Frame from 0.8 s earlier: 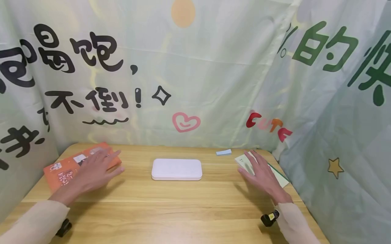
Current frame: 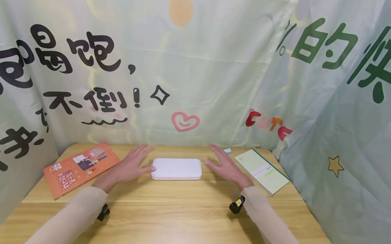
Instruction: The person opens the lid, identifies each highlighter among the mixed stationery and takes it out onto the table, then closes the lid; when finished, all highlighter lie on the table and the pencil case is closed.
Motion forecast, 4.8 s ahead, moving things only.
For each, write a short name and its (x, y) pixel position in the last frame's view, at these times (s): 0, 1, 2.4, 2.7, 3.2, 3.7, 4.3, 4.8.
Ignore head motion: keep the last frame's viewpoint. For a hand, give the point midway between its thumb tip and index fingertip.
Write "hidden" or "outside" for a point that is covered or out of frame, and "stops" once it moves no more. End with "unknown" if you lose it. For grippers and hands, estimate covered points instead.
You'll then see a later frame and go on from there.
left hand: (157, 158) (165, 171) (163, 171) (163, 167) (161, 160) (155, 157) (158, 156) (158, 162)
right hand: (209, 154) (193, 171) (194, 171) (194, 170) (198, 163) stops

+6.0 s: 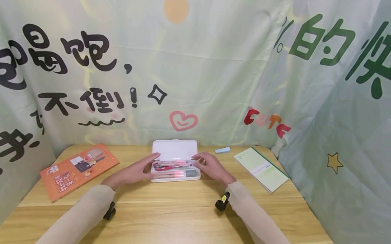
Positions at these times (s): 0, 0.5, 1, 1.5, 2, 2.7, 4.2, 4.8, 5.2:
pink highlighter: hidden hidden hidden (171, 164) (171, 163) (177, 161) (182, 185) (179, 189) (179, 189)
right hand: (195, 162) (185, 163) (184, 163) (184, 164) (184, 165) (187, 160) (196, 183) (193, 190) (193, 190)

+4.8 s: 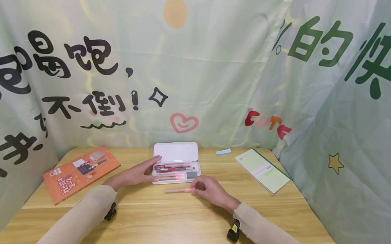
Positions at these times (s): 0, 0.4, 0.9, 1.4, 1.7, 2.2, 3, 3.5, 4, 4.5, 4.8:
pink highlighter: (177, 165) (177, 165) (177, 165) (177, 165) (177, 165) (177, 165) (178, 166) (184, 162) (183, 181) (179, 201) (179, 200)
right hand: (194, 192) (194, 192) (194, 192) (194, 192) (196, 175) (192, 162) (190, 167) (193, 164) (196, 181) (190, 200) (191, 201)

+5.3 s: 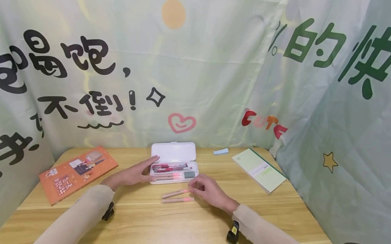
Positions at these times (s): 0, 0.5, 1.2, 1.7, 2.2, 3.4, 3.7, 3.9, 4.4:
pink highlighter: (169, 178) (169, 178) (169, 178) (169, 178) (169, 178) (169, 178) (171, 175) (177, 172) (179, 191)
right hand: (191, 191) (190, 192) (190, 193) (188, 179) (182, 179) (181, 181) (183, 176) (187, 175) (194, 193)

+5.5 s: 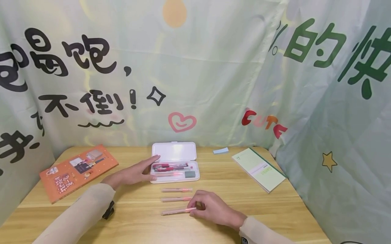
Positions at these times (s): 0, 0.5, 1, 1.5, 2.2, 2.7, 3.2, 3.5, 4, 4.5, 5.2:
pink highlighter: (169, 174) (169, 174) (169, 174) (169, 174) (169, 174) (169, 174) (169, 174) (169, 176) (170, 176) (172, 175) (181, 199)
right hand: (191, 214) (192, 213) (192, 206) (187, 179) (183, 174) (183, 175) (183, 176) (181, 178) (181, 181) (183, 177) (196, 202)

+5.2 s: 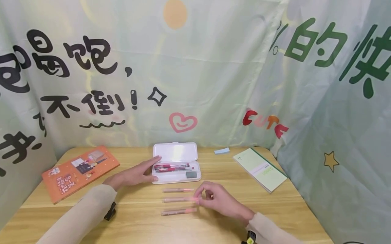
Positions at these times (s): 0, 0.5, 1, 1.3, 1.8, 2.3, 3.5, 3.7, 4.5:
pink highlighter: (183, 199) (180, 225) stops
right hand: (198, 202) (195, 226) (193, 228) (193, 228) (193, 224) (195, 178) (191, 170) (192, 171) (198, 168)

